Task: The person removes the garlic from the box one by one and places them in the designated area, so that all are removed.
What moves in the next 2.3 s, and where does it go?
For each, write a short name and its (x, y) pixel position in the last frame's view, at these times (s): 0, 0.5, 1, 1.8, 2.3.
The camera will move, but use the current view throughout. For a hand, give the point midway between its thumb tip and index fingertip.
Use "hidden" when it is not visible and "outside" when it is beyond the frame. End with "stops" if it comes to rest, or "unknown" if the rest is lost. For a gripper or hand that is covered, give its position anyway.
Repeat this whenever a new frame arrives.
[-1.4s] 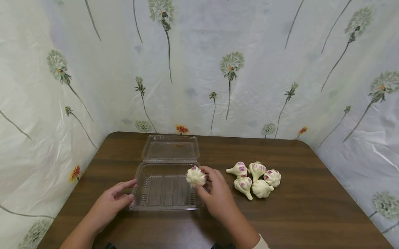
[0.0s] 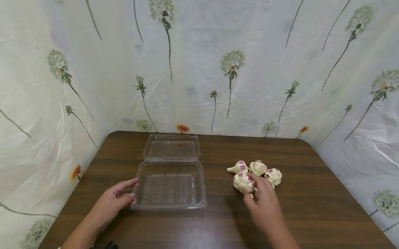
white garlic bulb with purple streaks: (244, 183) (260, 185) (275, 184) (293, 189) (286, 197)
right hand: (252, 180) (268, 182) (283, 182) (300, 186) (294, 193)

